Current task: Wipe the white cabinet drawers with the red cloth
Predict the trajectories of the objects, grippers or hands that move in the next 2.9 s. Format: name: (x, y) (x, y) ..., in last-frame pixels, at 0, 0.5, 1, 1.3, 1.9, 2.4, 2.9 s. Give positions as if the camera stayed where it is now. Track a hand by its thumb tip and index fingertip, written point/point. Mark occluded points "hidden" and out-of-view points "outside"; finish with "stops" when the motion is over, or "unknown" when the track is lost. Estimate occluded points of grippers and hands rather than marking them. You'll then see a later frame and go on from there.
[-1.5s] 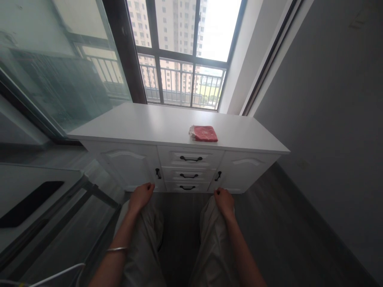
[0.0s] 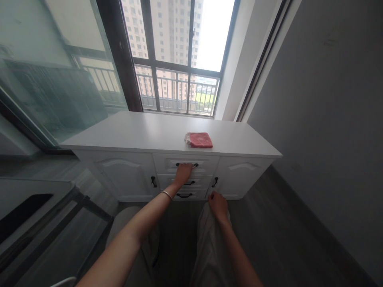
white drawer with black handle: (187, 164) (186, 172) (186, 183) (185, 191) stops
left hand: (193, 167)/(191, 169) (192, 180)/(192, 182) (192, 197)/(192, 200) (192, 209)/(192, 212) (158, 211)/(165, 209) (132, 212)/(133, 207) (132, 212)/(133, 207)
right hand: (211, 196)/(210, 199) (215, 197)/(214, 200) (229, 199)/(227, 201) (231, 200)/(229, 202) (232, 200)/(229, 203) (229, 201)/(226, 204) (233, 176)/(230, 179)

